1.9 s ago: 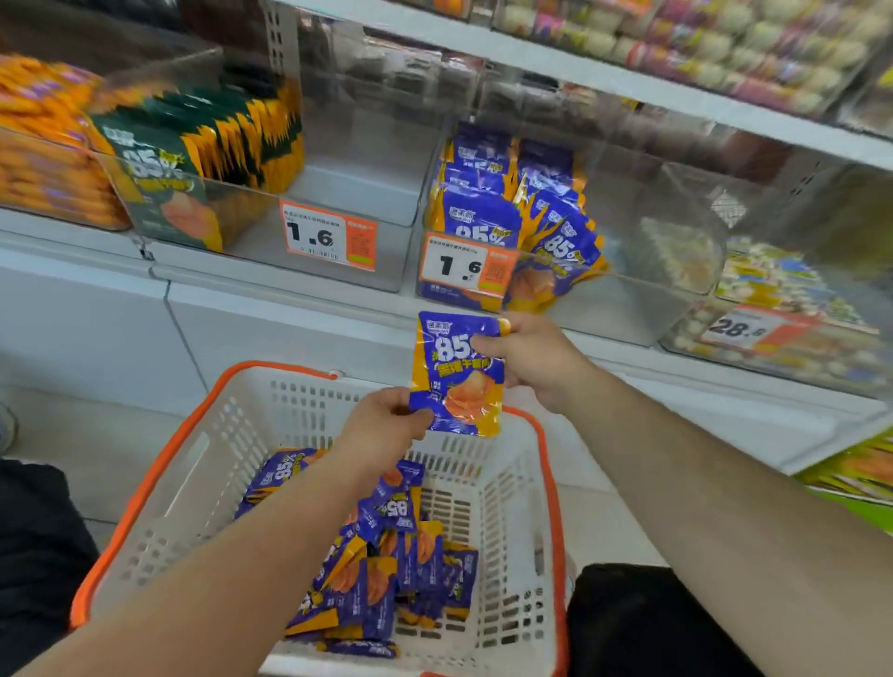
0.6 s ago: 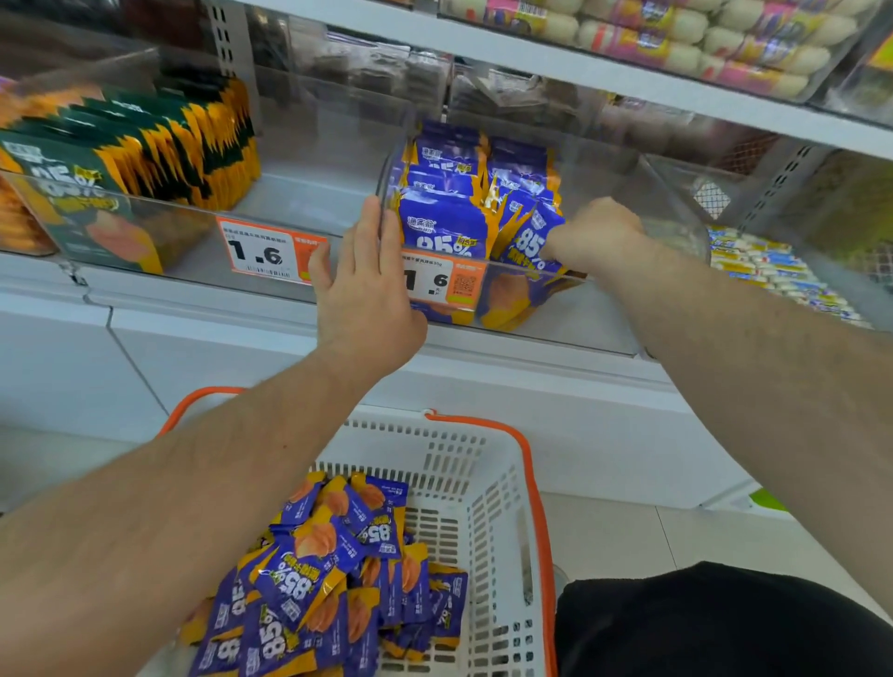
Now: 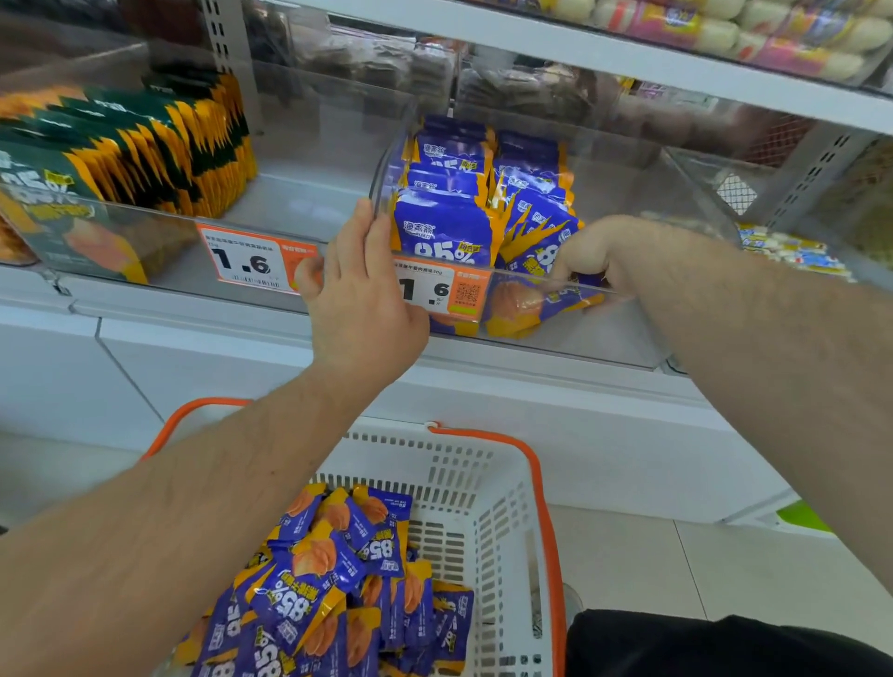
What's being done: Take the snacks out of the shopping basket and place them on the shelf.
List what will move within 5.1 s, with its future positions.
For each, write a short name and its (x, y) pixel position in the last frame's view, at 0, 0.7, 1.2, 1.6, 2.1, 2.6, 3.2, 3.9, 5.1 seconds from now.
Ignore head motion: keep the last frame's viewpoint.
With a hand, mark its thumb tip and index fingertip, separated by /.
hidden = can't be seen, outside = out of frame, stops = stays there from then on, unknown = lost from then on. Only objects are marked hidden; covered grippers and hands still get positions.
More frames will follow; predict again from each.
purple and yellow snack packet: (547, 283) (539, 238) (534, 247) (535, 233) stops
left hand: (402, 309)/(377, 221) (527, 176)/(521, 164) (508, 245)/(516, 169) (502, 223)/(529, 162) (517, 237)/(548, 155) (534, 241)/(551, 160) (534, 242)/(551, 159) (525, 209)/(543, 159) (440, 365)/(477, 306)
right hand: (541, 300)/(546, 291) (549, 234)/(554, 186) (535, 255)/(569, 241) (531, 246)/(541, 227) (522, 261)/(528, 241) (529, 267)/(528, 242) (534, 266)/(531, 253) (539, 224)/(540, 230) (450, 350)/(446, 345)

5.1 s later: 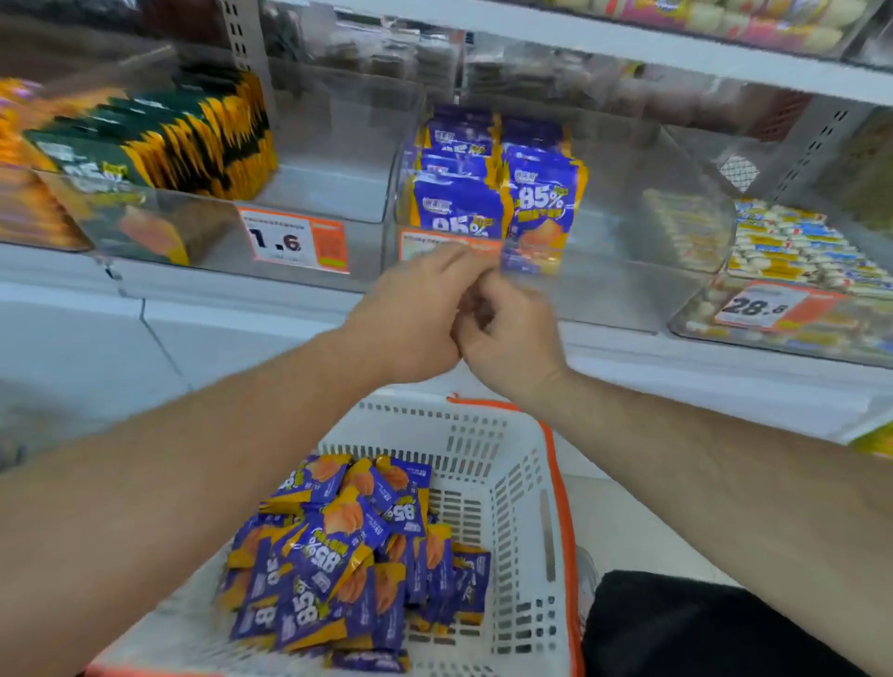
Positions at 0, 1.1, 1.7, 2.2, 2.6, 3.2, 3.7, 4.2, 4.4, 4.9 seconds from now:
purple and yellow snack packet: hidden (438, 559) (439, 560) (410, 424) (464, 358) (621, 135) (541, 220) (548, 216) stops
left hand: (458, 326)/(489, 274) (387, 513)/(385, 491) (354, 518)/(354, 502) (395, 443)/(400, 440) (443, 357)/(444, 332) (452, 245)/(382, 171) (455, 245)/(383, 171) (421, 329)/(377, 271) (392, 429)/(387, 395) (371, 487)/(373, 473)
right hand: (466, 313)/(462, 309) (442, 536)/(450, 535) (438, 538)/(447, 547) (429, 421)/(435, 411) (466, 350)/(461, 332) (638, 140)/(640, 141) (544, 217)/(555, 211) (506, 249)/(501, 251) (428, 388)/(425, 392) (423, 553)/(432, 559)

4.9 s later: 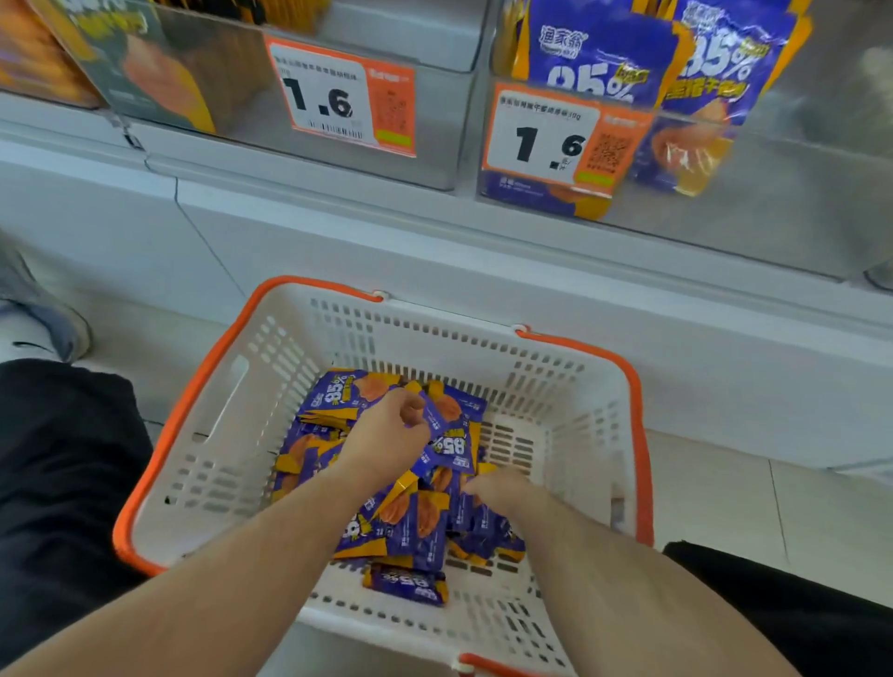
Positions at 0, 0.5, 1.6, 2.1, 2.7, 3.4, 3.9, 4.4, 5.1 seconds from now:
purple and yellow snack packet: hidden (500, 461) (694, 118) (719, 97) stops
purple and yellow snack packet: hidden hidden hidden hidden hidden (458, 425) (460, 427) (542, 416) (603, 229)
left hand: (422, 419)/(425, 404) (437, 440)/(431, 428) (488, 147)/outside (478, 162)/(454, 18) (477, 334)/(462, 249) (388, 430)/(389, 408) (396, 426)/(401, 405) (529, 413)/(494, 403) (598, 245)/(592, 229)
right hand: (470, 488)/(480, 497) (514, 433)/(515, 396) (752, 104)/(764, 99) (774, 61)/(769, 75) (714, 91)/(716, 70) (440, 443)/(458, 442) (469, 444)/(475, 452) (570, 360)/(531, 365) (661, 184)/(669, 172)

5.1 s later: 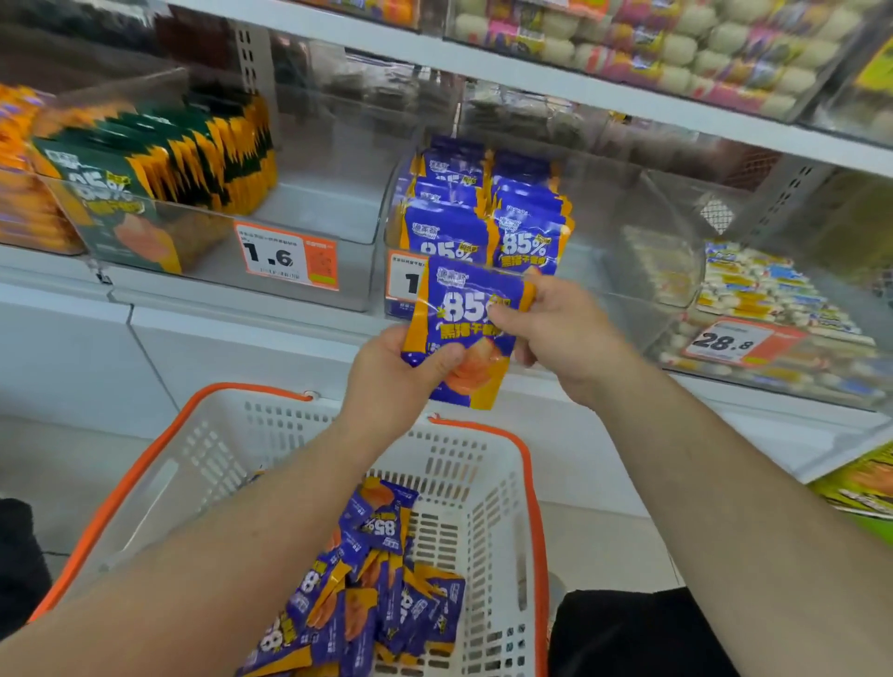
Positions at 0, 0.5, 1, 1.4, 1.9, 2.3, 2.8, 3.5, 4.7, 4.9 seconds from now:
purple and yellow snack packet: (467, 335) (559, 222) (524, 277) (529, 283) (529, 283) (529, 283) (529, 283) hidden hidden hidden
purple and yellow snack packet: hidden hidden hidden hidden (358, 618) (370, 599) (425, 446) (514, 255) (522, 284) (522, 284)
left hand: (459, 345)/(452, 335) (455, 310)/(395, 225) (438, 346)/(393, 266) (379, 472)/(378, 437) (314, 521)/(314, 495) (330, 517)/(330, 493) (387, 444)/(392, 467) (438, 293)/(389, 226) (371, 460)/(354, 409) (337, 485)/(329, 452)
right hand: (488, 309)/(488, 302) (582, 208)/(589, 208) (558, 255)/(561, 256) (419, 411)/(413, 414) (342, 622)/(373, 613) (393, 569)/(395, 574) (451, 444)/(445, 418) (534, 251)/(533, 245) (410, 413)/(408, 410) (397, 493)/(404, 503)

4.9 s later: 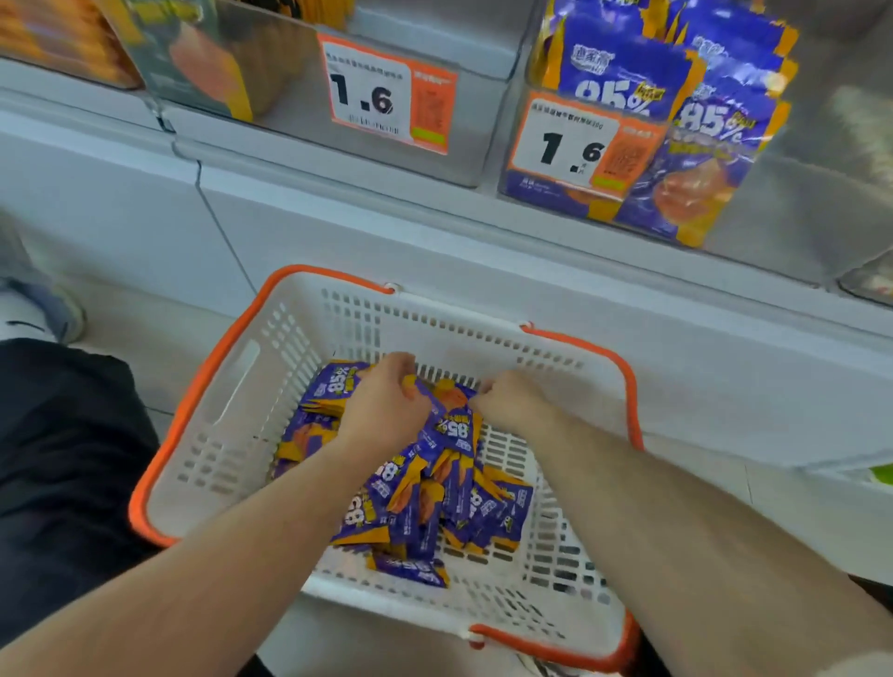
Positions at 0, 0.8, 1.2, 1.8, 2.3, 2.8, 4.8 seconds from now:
purple and yellow snack packet: (455, 419) (478, 411) (528, 396) (570, 266) outside (708, 154) (706, 159)
left hand: (423, 388)/(412, 352) (414, 408)/(418, 384) (490, 374)/(461, 359) (550, 294)/(565, 279) (629, 240)/(608, 226) (610, 248)/(596, 236) (487, 437)/(477, 433)
right hand: (478, 401)/(484, 411) (501, 421)/(499, 422) (558, 351)/(544, 356) (627, 228)/(635, 260) outside (763, 105)/(767, 135) (535, 415)/(532, 402)

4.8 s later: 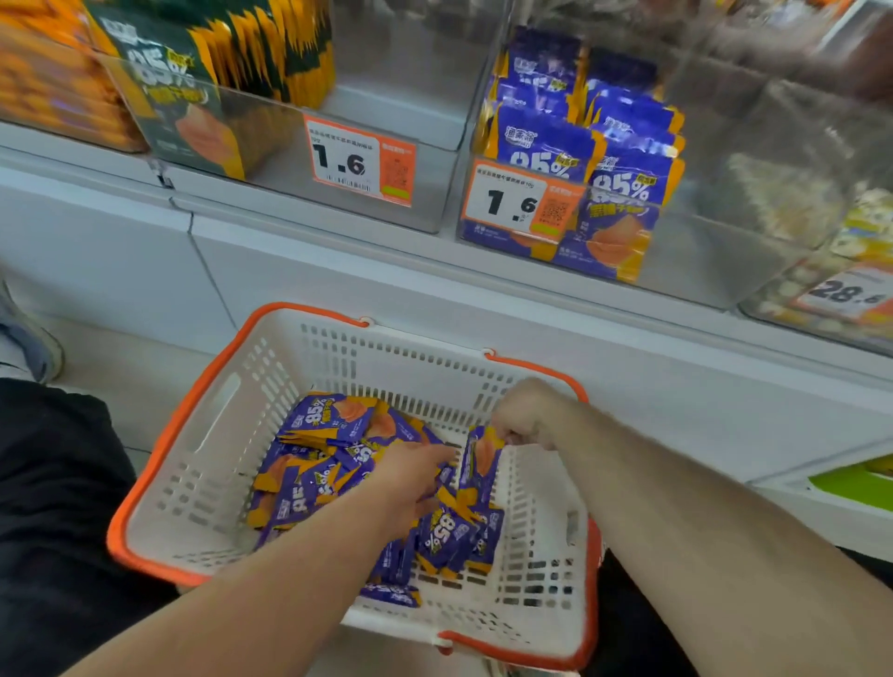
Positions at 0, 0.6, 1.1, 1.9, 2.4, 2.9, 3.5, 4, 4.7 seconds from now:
purple and yellow snack packet: (481, 461) (490, 320) (714, 96) (621, 207) (621, 207) (621, 207) (621, 207) (621, 207) hidden
purple and yellow snack packet: hidden hidden hidden (448, 525) (448, 525) (442, 523) (516, 403) (545, 327) (625, 206)
left hand: (454, 454)/(446, 452) (476, 331)/(468, 299) (574, 243)/(540, 206) (510, 337)/(492, 309) (425, 428)/(415, 405) (414, 436)/(411, 415) (500, 436)/(495, 413) (531, 353)/(538, 333) (561, 300)/(544, 269)
right hand: (499, 433)/(496, 421) (517, 303)/(524, 312) (777, 107)/(770, 106) (634, 213)/(650, 182) (459, 477)/(470, 483) (463, 514)/(456, 524) (520, 366)/(510, 362) (565, 278)/(576, 282) (697, 152)/(695, 148)

